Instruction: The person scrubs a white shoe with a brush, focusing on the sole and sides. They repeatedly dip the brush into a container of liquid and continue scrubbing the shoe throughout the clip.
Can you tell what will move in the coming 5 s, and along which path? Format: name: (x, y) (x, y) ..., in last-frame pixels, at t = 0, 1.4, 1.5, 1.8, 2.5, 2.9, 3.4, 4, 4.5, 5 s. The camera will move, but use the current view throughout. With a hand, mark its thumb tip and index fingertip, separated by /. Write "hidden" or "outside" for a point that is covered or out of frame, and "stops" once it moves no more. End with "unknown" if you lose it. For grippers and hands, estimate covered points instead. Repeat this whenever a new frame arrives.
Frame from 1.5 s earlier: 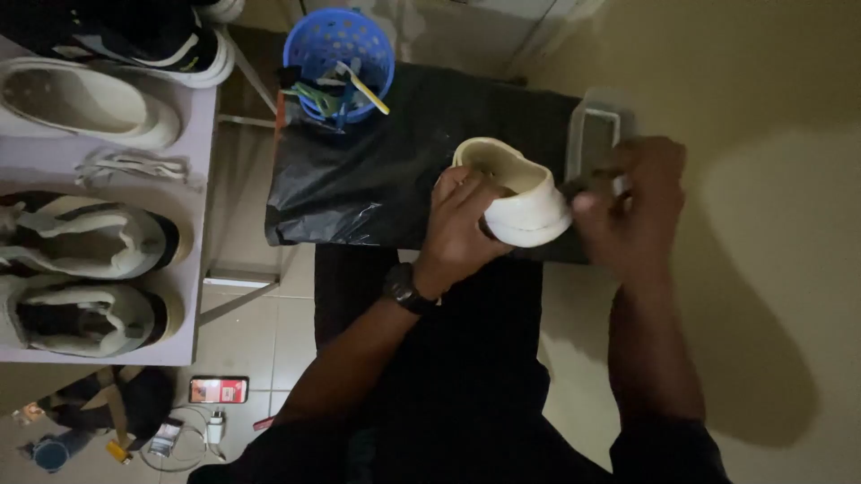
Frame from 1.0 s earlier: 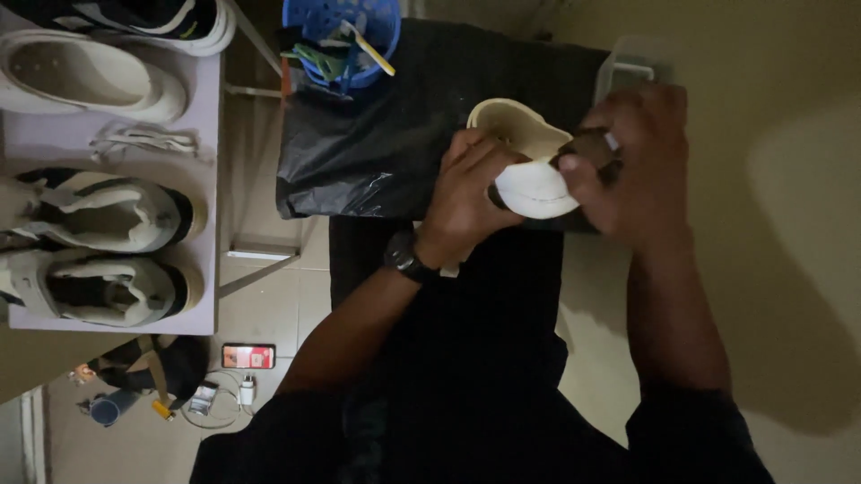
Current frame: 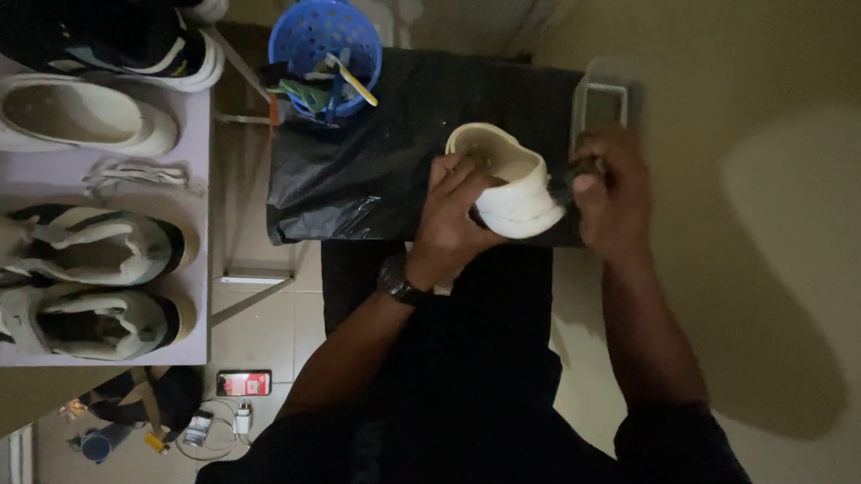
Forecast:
white clog shoe: (506, 180) (484, 171) (490, 175) (488, 172) (475, 144) (468, 154) (472, 150) (473, 131) (480, 158) (474, 155)
dark-bristled wooden scrub brush: (576, 179) (541, 175) (548, 152) (535, 157) (457, 223) (518, 142) (520, 134) (457, 206) (529, 135) (527, 157)
left hand: (528, 226)/(502, 191) (522, 214)/(497, 162) (520, 219)/(495, 163) (518, 220)/(492, 163) (474, 187)/(483, 159) (482, 202)/(460, 126) (483, 197)/(465, 125) (477, 160)/(482, 158) (490, 207)/(472, 133) (500, 202)/(476, 140)
right hand: (587, 168)/(580, 158) (532, 172)/(531, 159) (566, 135)/(543, 144) (567, 135)/(535, 141) (437, 206)/(458, 180) (512, 122)/(511, 124) (538, 108)/(527, 119) (421, 203)/(447, 168) (539, 114)/(530, 128) (523, 151)/(519, 146)

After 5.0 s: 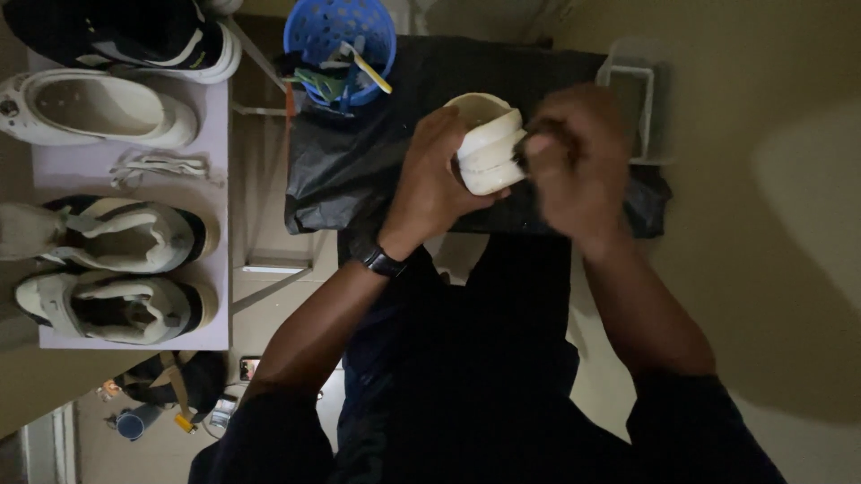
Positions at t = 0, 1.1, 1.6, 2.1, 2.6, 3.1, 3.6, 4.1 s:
dark-bristled wooden scrub brush: (541, 144) (537, 140) (505, 188) (535, 160) (540, 146) (481, 201) (543, 154) (545, 142)
left hand: (514, 191)/(489, 127) (510, 199)/(478, 131) (511, 197)/(483, 134) (516, 200)/(487, 135) (510, 207)/(483, 147) (462, 213)/(481, 155) (505, 187)/(464, 113) (509, 194)/(461, 100)
right hand: (537, 137)/(533, 133) (561, 120)/(530, 125) (472, 182)/(499, 159) (517, 151)/(521, 141) (561, 118)/(529, 129) (451, 196)/(478, 174) (557, 142)/(544, 130) (581, 115)/(547, 120)

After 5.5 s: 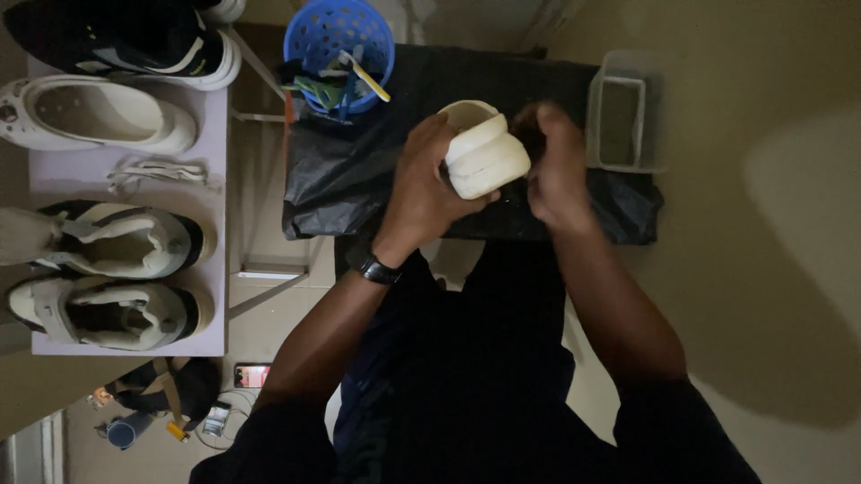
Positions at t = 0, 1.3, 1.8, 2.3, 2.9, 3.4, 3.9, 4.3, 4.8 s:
white clog shoe: (482, 149) (482, 162) (488, 151) (491, 186) (483, 186) (482, 153) (471, 189) (473, 177) (468, 185)
dark-bristled wooden scrub brush: (530, 137) (529, 153) (468, 235) (536, 180) (527, 195) (495, 210) (510, 177) (479, 254) (515, 218)
left hand: (504, 199)/(466, 129) (502, 208)/(478, 146) (466, 248)/(494, 162) (513, 229)/(488, 191) (506, 222)/(491, 176) (497, 205)/(479, 166) (485, 231)/(466, 180) (486, 217)/(467, 193) (485, 230)/(465, 182)
right hand: (544, 109)/(519, 117) (551, 129)/(520, 139) (438, 221)/(462, 196) (552, 144)/(530, 152) (507, 191)/(511, 169) (468, 206)/(486, 193) (520, 159)/(506, 156) (449, 258)/(472, 224) (514, 225)/(498, 199)

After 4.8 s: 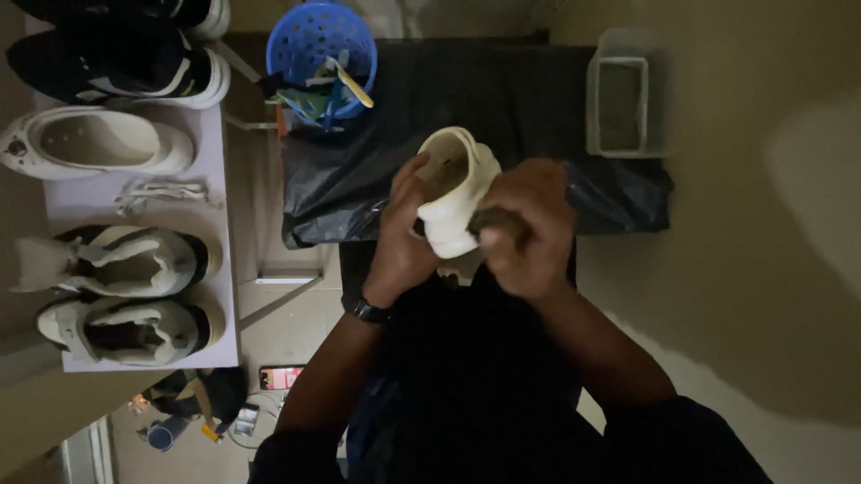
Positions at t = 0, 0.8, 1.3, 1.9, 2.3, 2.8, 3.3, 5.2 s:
white clog shoe: (455, 188) (455, 185) (440, 195) (444, 184) (457, 174) (432, 195) (433, 201) (455, 161)
dark-bristled wooden scrub brush: (495, 225) (429, 269) (476, 185) (473, 229) (424, 276) (488, 165) (486, 193) (469, 223)
left hand: (476, 232)/(451, 185) (459, 222)/(437, 197) (464, 241)/(433, 192) (460, 234)/(401, 154) (458, 246)/(406, 166) (453, 243)/(394, 163) (449, 246)/(396, 165) (479, 231)/(456, 190)
right hand: (492, 233)/(479, 204) (394, 292)/(411, 268) (479, 167)/(467, 165) (464, 235)/(459, 208) (438, 211)/(441, 175) (486, 154)/(487, 158) (484, 184)/(475, 180) (439, 218)/(436, 197)

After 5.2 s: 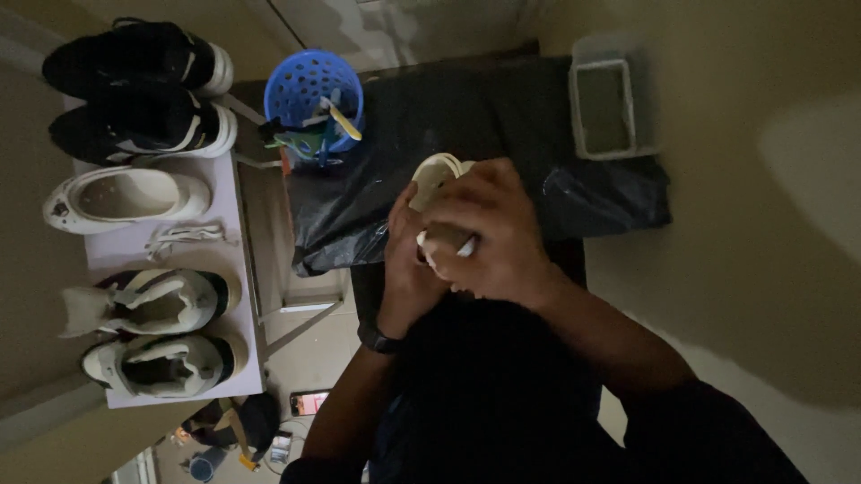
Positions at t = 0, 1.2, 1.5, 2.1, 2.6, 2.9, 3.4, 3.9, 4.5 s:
white clog shoe: (437, 183) (452, 181) (452, 192) (447, 170) (459, 205) (437, 222) (454, 229) (438, 227) (455, 236)
dark-bristled wooden scrub brush: (451, 241) (427, 278) (492, 203) (500, 176) (505, 159) (508, 151) (492, 199) (460, 249) (499, 200)
left hand: (467, 247)/(441, 210) (482, 228)/(456, 188) (488, 237)/(450, 187) (497, 228)/(403, 137) (455, 237)/(436, 215) (451, 242)/(417, 188) (472, 244)/(448, 192) (476, 252)/(450, 196) (473, 248)/(448, 202)
right hand: (421, 238)/(417, 219) (411, 277)/(417, 249) (492, 193)/(479, 182) (521, 155)/(503, 143) (538, 143)/(518, 126) (544, 141)/(522, 123) (512, 194)/(488, 180) (429, 266)/(439, 227) (521, 170)/(496, 181)

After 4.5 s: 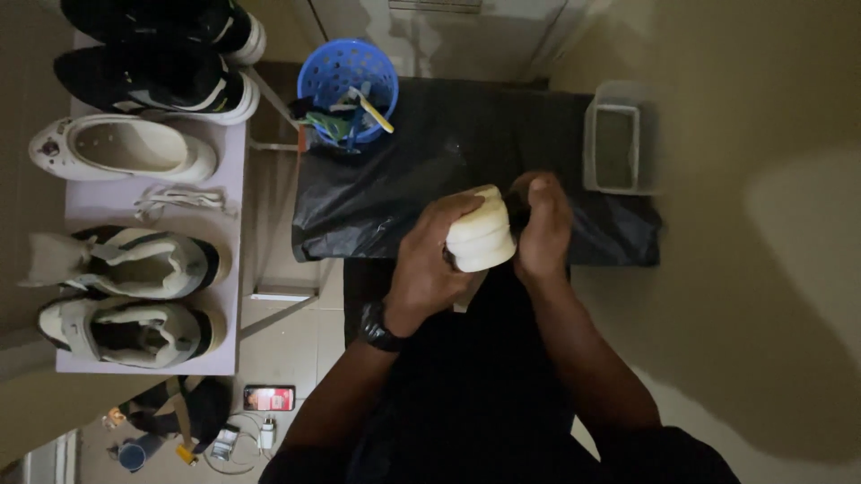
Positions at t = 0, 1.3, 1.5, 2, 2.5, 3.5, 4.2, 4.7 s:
white clog shoe: (480, 233) (474, 196) (478, 240) (492, 235) (491, 230) (481, 228) (475, 224) (462, 232)
dark-bristled wooden scrub brush: (518, 208) (478, 251) (511, 230) (525, 199) (528, 202) (513, 197) (511, 206) (497, 225)
left hand: (494, 247)/(481, 198) (486, 254)/(509, 213) (504, 247)/(500, 207) (501, 250)/(494, 206) (507, 249)/(498, 204) (494, 245)/(481, 199) (498, 230)/(484, 190) (488, 229)/(482, 190)
right hand: (545, 183)/(518, 190) (446, 251)/(464, 221) (492, 224)/(492, 210) (545, 177)/(516, 182) (550, 181)/(521, 187) (534, 172)/(508, 180) (505, 192)/(494, 186) (464, 224)/(484, 195)

